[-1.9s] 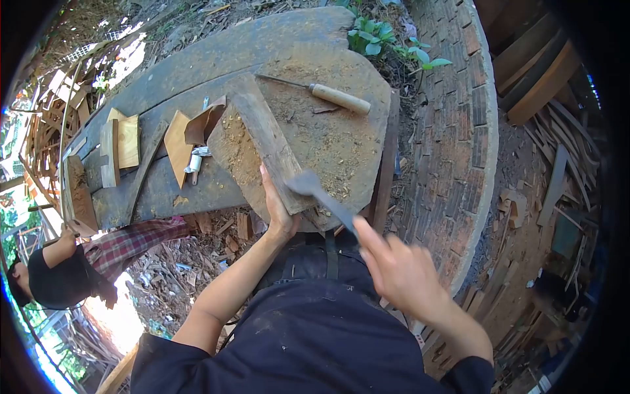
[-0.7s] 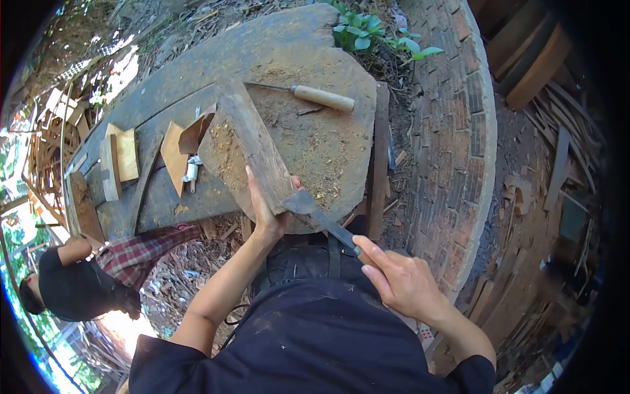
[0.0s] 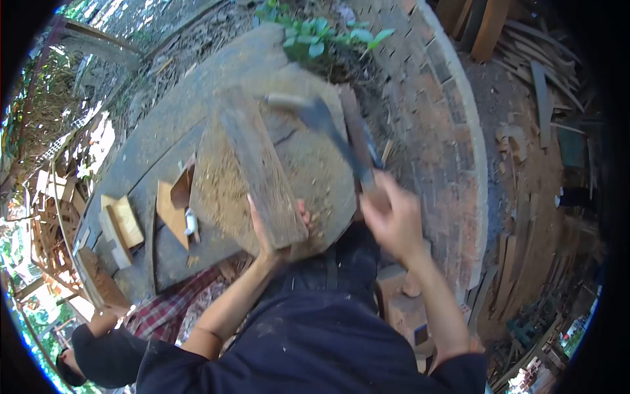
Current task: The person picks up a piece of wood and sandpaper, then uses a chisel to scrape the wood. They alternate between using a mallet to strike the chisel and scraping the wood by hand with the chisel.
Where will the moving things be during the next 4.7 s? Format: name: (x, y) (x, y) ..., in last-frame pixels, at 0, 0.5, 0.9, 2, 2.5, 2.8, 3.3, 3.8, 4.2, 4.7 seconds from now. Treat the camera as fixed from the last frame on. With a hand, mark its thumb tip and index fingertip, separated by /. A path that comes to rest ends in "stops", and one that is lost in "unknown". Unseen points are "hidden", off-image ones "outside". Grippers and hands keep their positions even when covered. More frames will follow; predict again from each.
weathered wood block: (261, 165) (171, 202) (191, 163) (298, 140) (298, 140) (299, 137) (303, 135) (306, 135) (304, 135) (292, 135)
wide flared chisel with brown handle: (352, 160) (247, 135) (242, 191) (331, 237) (321, 200) (319, 193) (312, 186) (317, 165) (316, 115) (342, 229)
narrow chisel with pale handle: (274, 99) (252, 149) (234, 186) (256, 167) stops
left hand: (243, 197)/(292, 192) (167, 241)/(210, 225) (175, 200)/(223, 194) (267, 158)/(304, 171) (270, 159)/(308, 174) (273, 159)/(312, 174) (281, 160)/(309, 157) (286, 161)/(308, 157) (278, 159)/(309, 158) (277, 159)/(312, 170)
right hand: (363, 202)/(371, 174) (259, 175)/(273, 158) (249, 223)/(263, 205) (338, 282)/(344, 245) (329, 241)/(334, 198) (331, 244)/(331, 200) (321, 236)/(321, 194) (324, 209)/(330, 169) (322, 151)/(327, 123) (343, 270)/(360, 237)

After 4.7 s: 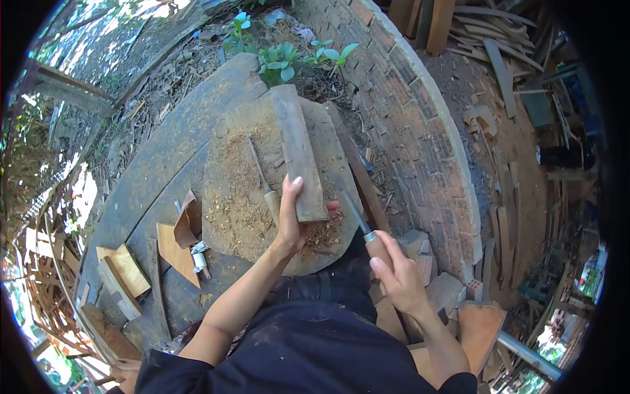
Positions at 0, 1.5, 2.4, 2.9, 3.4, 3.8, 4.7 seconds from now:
wide flared chisel with brown handle: (364, 228) (342, 195) (333, 171) (325, 143) (337, 194) (320, 136) (323, 129)
left hand: (292, 178)/(320, 184) (279, 175)/(308, 173) (285, 178)/(307, 180) (309, 179)/(297, 166) (298, 178)/(298, 170) (293, 180)/(295, 169) (298, 178)/(298, 168)
right hand: (375, 261)/(380, 231) (356, 228)/(357, 194) (354, 212)/(347, 171) (345, 179)/(338, 143) (351, 237)/(350, 195) (336, 186)/(336, 152) (335, 165)/(333, 135)

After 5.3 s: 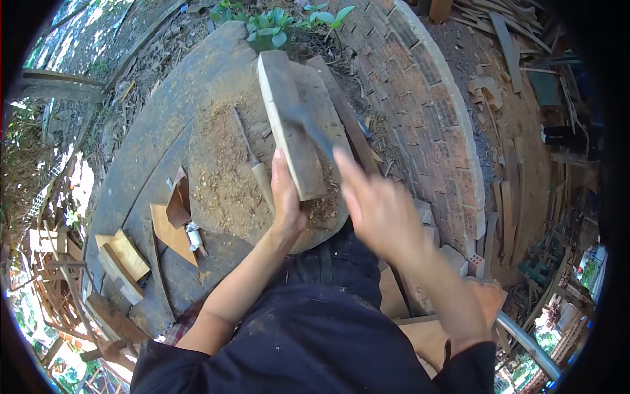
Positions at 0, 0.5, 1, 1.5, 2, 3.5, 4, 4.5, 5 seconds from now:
wide flared chisel with brown handle: (328, 149) (306, 79) (339, 180) (329, 187) (336, 182) (293, 71) (346, 215) (322, 145) (299, 65)
left hand: (276, 151)/(297, 144) (273, 153)/(311, 151) (281, 158)/(297, 149) (272, 160)/(294, 148) (280, 159)/(281, 143) (272, 157)/(309, 158) (266, 160)/(303, 156) (284, 157)/(310, 155) (283, 156)/(304, 152)
right hand: (348, 191)/(342, 150) (321, 113)/(320, 81) (359, 221)/(355, 178) (354, 233)/(342, 190) (366, 232)/(349, 191) (299, 92)/(302, 72) (374, 258)/(365, 222) (348, 189)/(339, 153) (312, 82)/(311, 66)

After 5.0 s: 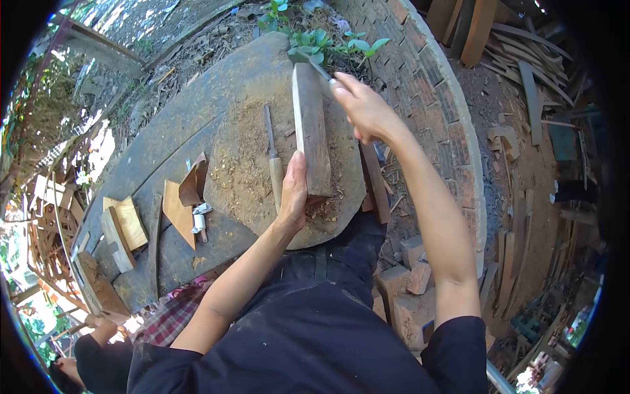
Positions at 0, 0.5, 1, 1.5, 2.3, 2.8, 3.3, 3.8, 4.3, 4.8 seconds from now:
wide flared chisel with brown handle: (328, 77) (352, 190) (341, 178) (348, 184) (343, 87) (348, 141) (320, 109) (331, 147) (343, 173) (328, 131)
left hand: (300, 151)/(319, 155) (301, 151)/(312, 152) (300, 151)/(303, 148) (306, 153)/(306, 148) (303, 154)/(305, 150) (290, 149)/(309, 149) (280, 155)/(310, 165) (279, 157)/(311, 168) (295, 157)/(317, 167) (295, 157)/(319, 167)
right hand: (336, 92)/(338, 80) (370, 228)/(367, 189) (353, 219)/(356, 180) (360, 213)/(362, 179) (349, 99)/(349, 88) (361, 173)/(366, 144) (333, 141)/(333, 113) (343, 184)/(345, 149) (354, 212)/(357, 177) (340, 173)/(342, 139)

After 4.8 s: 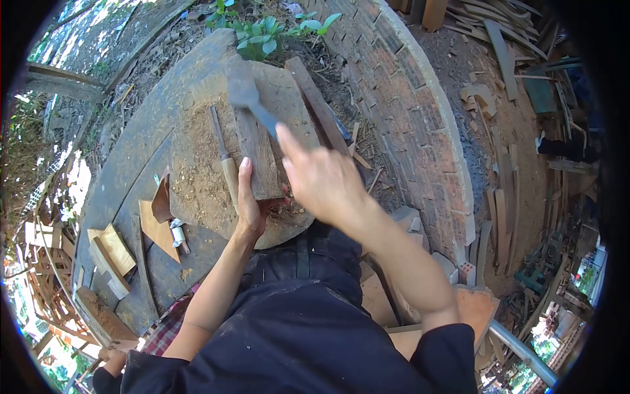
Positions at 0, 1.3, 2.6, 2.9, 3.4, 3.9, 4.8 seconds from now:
weathered wood block: (256, 131) (252, 132) (237, 139) (251, 134) (256, 132) (238, 137) (258, 122)
wide flared chisel with brown handle: (270, 123) (265, 110) (291, 191) (256, 107) (262, 109) (293, 128) (298, 194)
left hand: (243, 157)/(274, 161) (248, 159)/(269, 156) (224, 169)/(264, 162) (248, 165)/(271, 163) (264, 165)/(265, 155) (216, 164)/(267, 155) (248, 151)/(268, 147)
right hand: (290, 164)/(288, 127) (281, 141)/(280, 109) (318, 225)/(303, 184) (278, 141)/(273, 112) (283, 141)/(277, 107) (311, 159)/(307, 133) (317, 228)/(311, 189)

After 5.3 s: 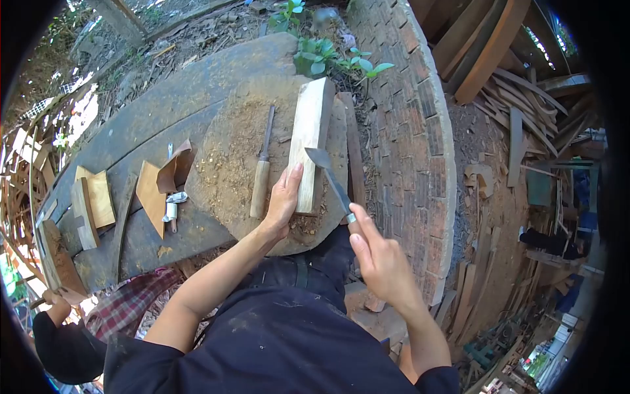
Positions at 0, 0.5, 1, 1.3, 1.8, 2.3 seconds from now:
weathered wood block: (310, 142) (319, 159) (319, 165) (314, 167) (297, 161) (315, 163)
wide flared chisel with brown handle: (345, 202) (357, 138) (381, 189) (363, 193) (347, 211) (340, 213)
left hand: (296, 166)/(305, 167) (319, 193)/(298, 165) (289, 218)/(296, 178) (301, 220)/(290, 174) (272, 197)/(290, 187) (296, 229)/(295, 242)
right hand: (356, 229)/(356, 198) (363, 147)/(360, 138) (386, 211)/(385, 190) (366, 219)/(370, 193) (345, 242)/(354, 210) (336, 242)/(347, 212)

